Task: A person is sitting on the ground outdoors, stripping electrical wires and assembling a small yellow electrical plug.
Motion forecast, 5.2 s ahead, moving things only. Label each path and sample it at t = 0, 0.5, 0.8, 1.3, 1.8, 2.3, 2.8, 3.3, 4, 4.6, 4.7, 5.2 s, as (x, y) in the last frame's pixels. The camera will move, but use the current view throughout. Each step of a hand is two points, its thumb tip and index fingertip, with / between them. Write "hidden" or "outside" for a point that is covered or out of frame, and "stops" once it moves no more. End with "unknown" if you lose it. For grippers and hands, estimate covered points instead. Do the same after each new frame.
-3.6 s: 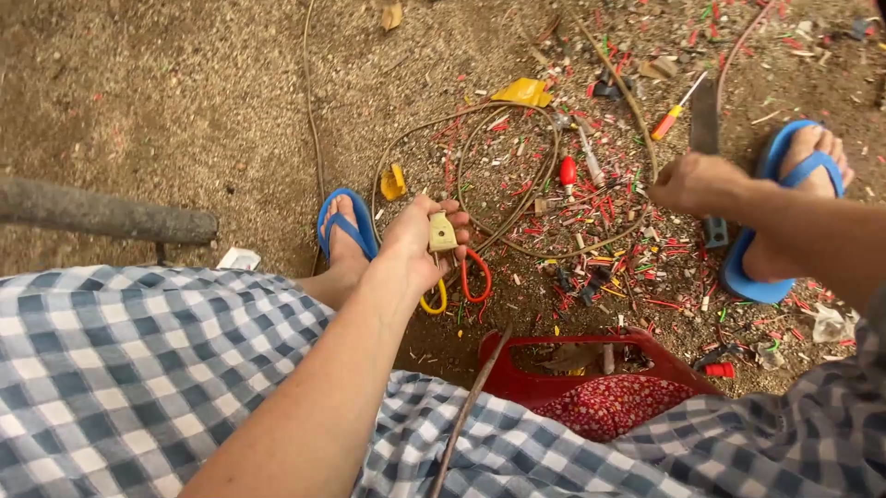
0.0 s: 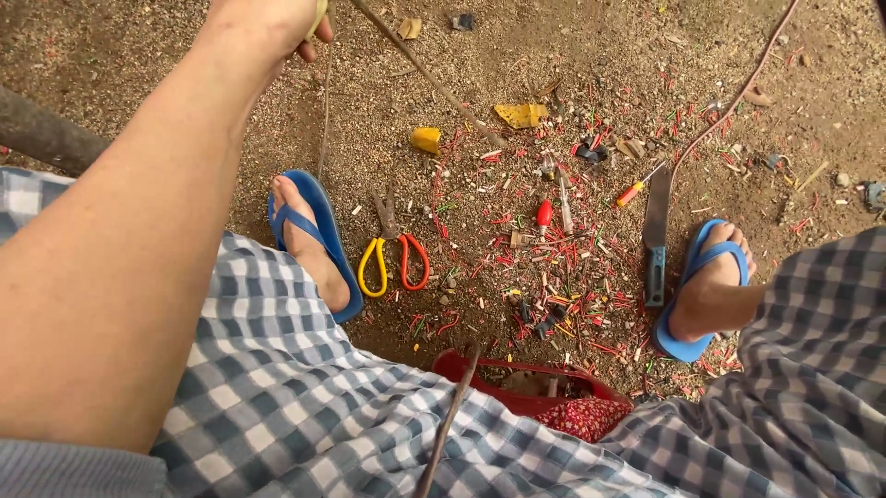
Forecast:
small pale yellow electrical plug: (320, 14) (355, 122) (438, 169) (458, 194) (496, 210) (511, 160) (529, 187) (536, 164) (534, 160) (560, 161) (557, 161) (535, 154)
long tan electrical cable: (415, 62) (445, 219) (535, 183) (487, 169) stops
left hand: outside/(331, 24) (335, 77)/(369, 95) (432, 152)/(441, 148) (453, 187)/(453, 182) (490, 211)/(487, 202) (511, 167)/(494, 143) (526, 197)/(517, 174) (530, 170)/(522, 164) (529, 160)/(520, 165) (541, 160)/(547, 148) (537, 162)/(546, 144) (513, 153)/(525, 138)
right hand: outside/(575, 6) (606, 236)/(588, 243) (624, 291)/(612, 296) (584, 338)/(576, 349) (546, 231)/(551, 249) (548, 197)/(536, 197) (541, 202)/(533, 203) (553, 180)/(541, 186) (550, 178)/(537, 188) (557, 190)/(585, 166) (558, 192)/(583, 167) (547, 211)/(557, 173)

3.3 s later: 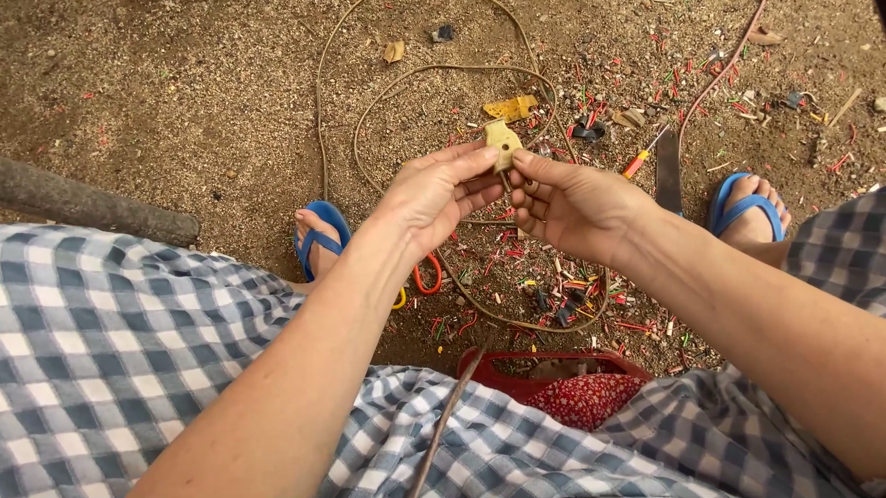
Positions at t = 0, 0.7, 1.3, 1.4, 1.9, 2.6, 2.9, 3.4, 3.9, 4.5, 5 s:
small pale yellow electrical plug: (503, 144) (498, 140) (514, 137) (511, 138) (490, 135) (468, 206) (474, 203) (480, 208) (483, 198) (468, 197) (457, 221)
clear-handled tester screwdriver: (569, 174) (569, 174) (569, 174) (569, 174) (569, 174) (569, 174) (569, 174) (569, 174) (562, 146) (575, 172) (502, 239)
left hand: (494, 151)/(491, 146) (488, 142)/(487, 147) (485, 141)/(499, 126) (484, 144)/(500, 123) (467, 139)/(483, 119) (469, 212)/(462, 212) (477, 204)/(473, 211) (475, 213)/(472, 216) (480, 202)/(474, 204) (470, 199)/(460, 199) (444, 195)/(456, 212)
right hand: (522, 157)/(514, 165) (518, 155)/(509, 168) (522, 168)/(541, 138) (524, 169)/(539, 140) (513, 191)/(512, 151) (525, 211)/(522, 216) (594, 206)/(599, 208) (578, 177)/(579, 178) (571, 172)/(590, 179) (576, 170)/(571, 183) (516, 242)/(495, 265)

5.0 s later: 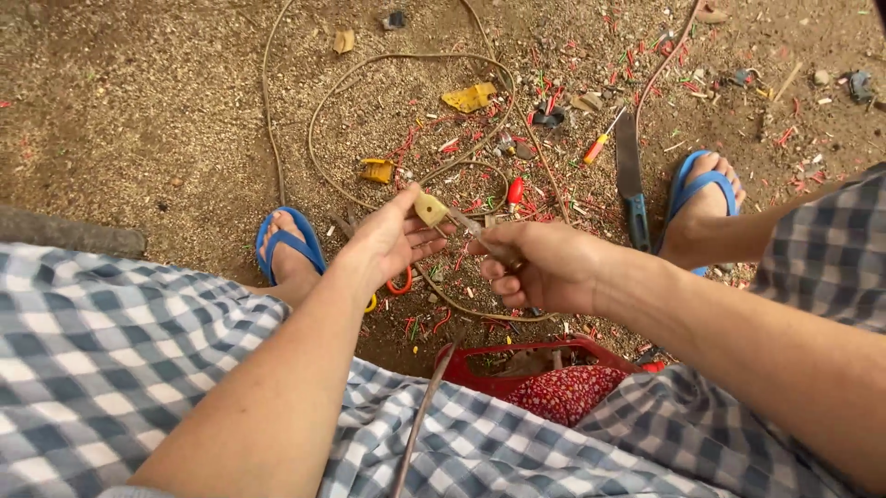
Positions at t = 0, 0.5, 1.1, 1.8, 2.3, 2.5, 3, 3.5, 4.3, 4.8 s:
small pale yellow electrical plug: (431, 210) (411, 218) (413, 224) (420, 228) (422, 259) (415, 258) (400, 219) (400, 211) (414, 226) (412, 246)
clear-handled tester screwdriver: (475, 230) (472, 244) (457, 250) (456, 252) (453, 277) (446, 276) (438, 240) (439, 228) (449, 252) (445, 268)
left hand: (415, 185)/(430, 201) (416, 178)/(437, 202) (413, 184)/(449, 203) (423, 189)/(456, 212) (420, 222)/(446, 259) (408, 223)/(438, 259) (395, 187)/(433, 202) (393, 172)/(430, 188) (408, 189)/(444, 216) (411, 211)/(437, 248)
right hand: (489, 231)/(471, 255) (477, 239)/(472, 263) (472, 249)/(485, 261) (470, 248)/(482, 259) (467, 274)/(481, 305) (470, 276)/(499, 289) (456, 243)/(463, 289) (463, 225)/(484, 234) (463, 247)/(479, 263) (459, 276)/(498, 288)

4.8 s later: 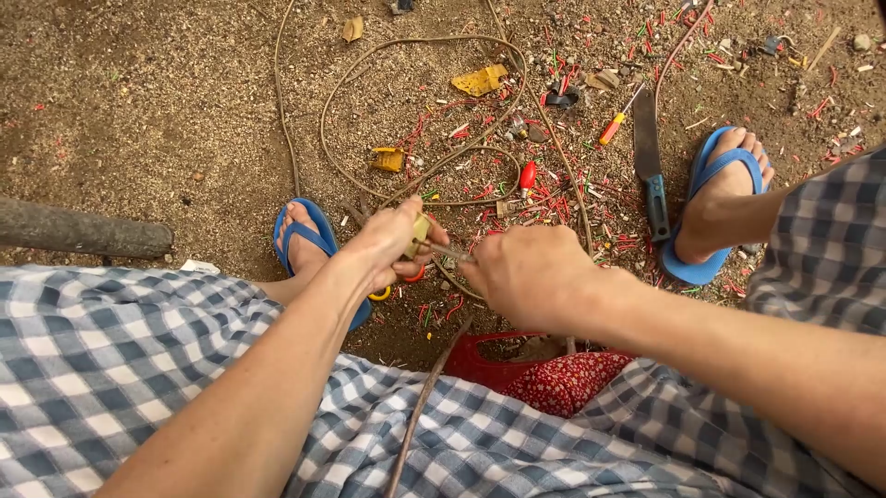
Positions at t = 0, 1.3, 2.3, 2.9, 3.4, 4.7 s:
small pale yellow electrical plug: (417, 235) (408, 213) (399, 211) (407, 207) (413, 209) (435, 218)
clear-handled tester screwdriver: (454, 256) (446, 234) (465, 251) (439, 222) (443, 224) (468, 257)
left hand: (414, 200)/(442, 236) (405, 174)/(441, 193) (394, 181)/(430, 192) (398, 173)/(432, 186) (407, 173)/(440, 187) (424, 197)/(452, 234)
right hand: (462, 265)/(505, 276) (452, 224)/(453, 238) (465, 235)/(461, 276) (460, 216)/(480, 227) (464, 219)/(483, 222) (485, 252)/(476, 286)

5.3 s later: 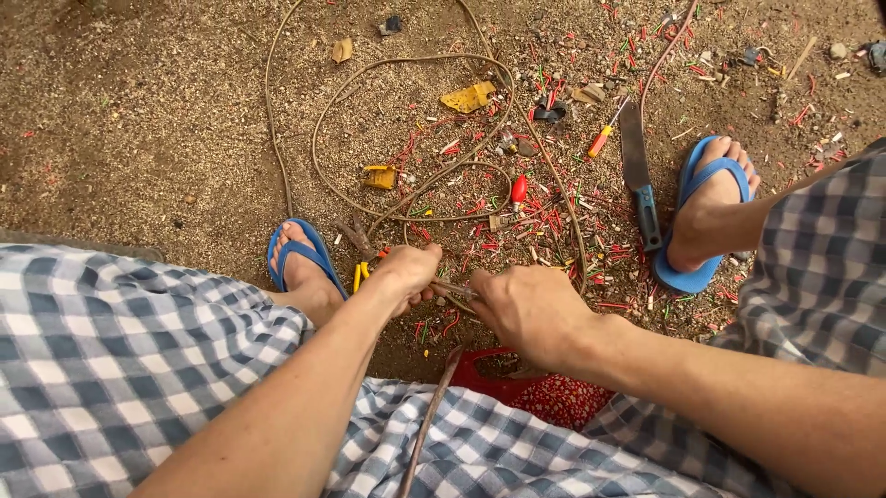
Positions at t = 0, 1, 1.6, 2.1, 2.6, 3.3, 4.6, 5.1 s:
clear-handled tester screwdriver: (460, 292) (464, 268) (448, 274) (443, 277) (461, 261) (445, 263) (479, 261) (449, 292)
left hand: (431, 252)/(440, 284) (420, 227)/(438, 256) (420, 229)/(436, 259) (408, 240)/(422, 268) (430, 237)/(415, 246) (428, 247)/(424, 272) (432, 220)/(445, 249) (433, 270)/(437, 300)
right hand: (479, 294)/(488, 298) (476, 279)/(478, 272) (467, 279)/(465, 304) (462, 280)/(476, 280) (478, 239)/(454, 276) (469, 273)/(474, 271) (482, 241)/(458, 278) (468, 298)/(491, 307)

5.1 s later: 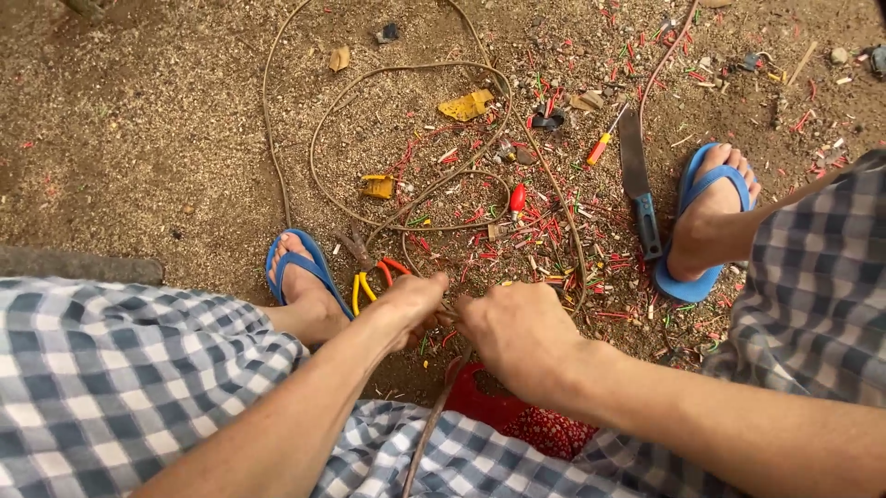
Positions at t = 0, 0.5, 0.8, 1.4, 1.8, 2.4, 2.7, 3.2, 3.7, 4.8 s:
clear-handled tester screwdriver: (448, 314) (460, 282) (448, 299) (473, 284) (449, 306) (453, 277) (441, 288) (446, 287) (446, 287) (466, 294)
left hand: (434, 284)/(439, 314) (433, 239)/(448, 269) (432, 259)/(445, 290) (431, 238)/(443, 269) (438, 276)/(443, 309) (424, 228)/(437, 264) (430, 250)/(435, 285) (438, 252)/(444, 284) (435, 251)/(440, 280) (440, 263)/(444, 291)
right hand: (468, 320)/(492, 328) (474, 273)/(462, 294) (462, 301)/(463, 317) (464, 264)/(467, 291) (474, 315)/(489, 321) (464, 266)/(481, 281) (463, 295)/(451, 317) (459, 304)/(458, 305) (465, 289)/(446, 319) (485, 307)/(479, 308)

